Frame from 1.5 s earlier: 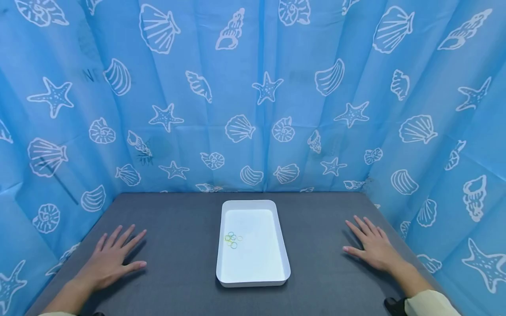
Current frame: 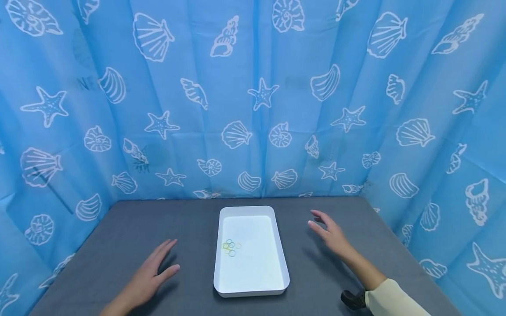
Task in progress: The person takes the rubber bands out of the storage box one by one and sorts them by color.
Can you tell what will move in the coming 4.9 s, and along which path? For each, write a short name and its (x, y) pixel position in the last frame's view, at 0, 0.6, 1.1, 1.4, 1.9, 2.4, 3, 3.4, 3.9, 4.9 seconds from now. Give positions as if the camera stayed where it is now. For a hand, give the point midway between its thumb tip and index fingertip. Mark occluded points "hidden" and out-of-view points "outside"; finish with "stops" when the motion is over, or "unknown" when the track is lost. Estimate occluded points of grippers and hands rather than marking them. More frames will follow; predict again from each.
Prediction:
left hand: (184, 250) (204, 245) (215, 244) (221, 248) (225, 256) stops
right hand: (315, 217) (289, 213) (275, 211) (264, 213) (250, 223) (242, 232) (242, 245) (242, 246) (243, 246) (248, 236)

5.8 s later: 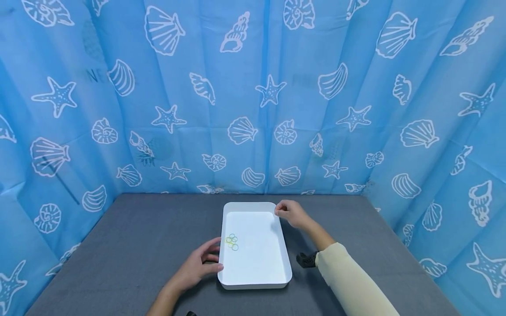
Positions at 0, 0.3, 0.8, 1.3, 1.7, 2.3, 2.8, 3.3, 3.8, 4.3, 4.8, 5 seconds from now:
yellow rubber band: (276, 216) (282, 219) (287, 223) stops
right hand: (281, 213) (288, 215) (293, 219) (295, 222) (296, 218) (287, 207) (266, 209) (247, 215) (239, 229) (238, 238) stops

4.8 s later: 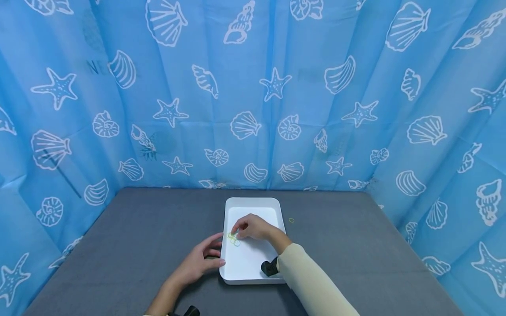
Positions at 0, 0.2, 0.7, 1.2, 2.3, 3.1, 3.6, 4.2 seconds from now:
yellow rubber band: (233, 238) (234, 237) (235, 237) (240, 232) (273, 212) (290, 217) (294, 219) (298, 220)
right hand: (240, 235) (239, 235) (240, 235) (244, 228) (278, 209) (296, 215) (300, 218) (304, 219)

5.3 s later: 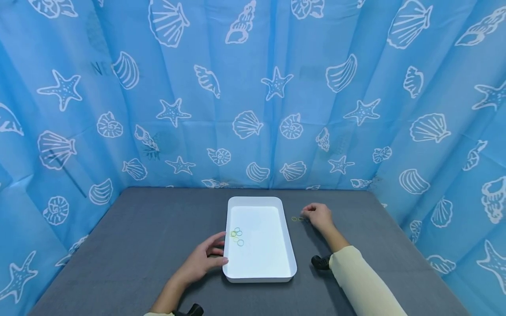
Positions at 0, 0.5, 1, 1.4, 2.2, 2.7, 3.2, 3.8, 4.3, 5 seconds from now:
right hand: (308, 213) (299, 201) (281, 201) (266, 210) (245, 225) (238, 229) stops

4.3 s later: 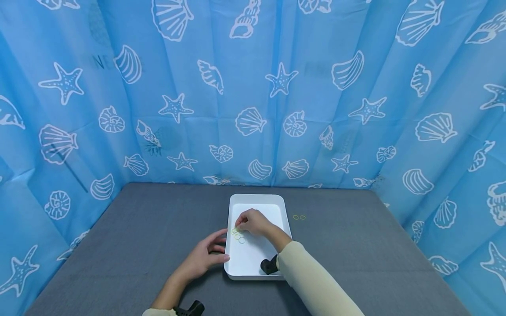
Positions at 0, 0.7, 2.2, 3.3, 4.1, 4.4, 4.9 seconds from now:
yellow rubber band: (236, 230) (237, 231) (250, 232) (254, 223) (281, 213) (290, 220) (298, 223)
right hand: (242, 228) (242, 229) (254, 229) (259, 222) (285, 211) (296, 217) (305, 221)

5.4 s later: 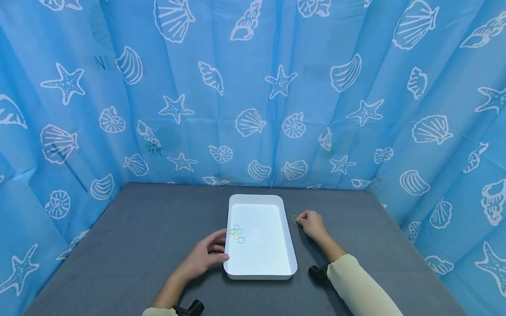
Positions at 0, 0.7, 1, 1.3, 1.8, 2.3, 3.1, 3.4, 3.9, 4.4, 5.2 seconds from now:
blue-green rubber band: (241, 240) (241, 240) (241, 240) (241, 240) (241, 240) (241, 240) (241, 239) (241, 239) (242, 238) (247, 232) (281, 216)
right hand: (303, 222) (303, 221) (303, 214) (294, 206) (266, 210) (249, 225) (246, 236) (246, 237) (247, 238) (252, 229) (286, 214)

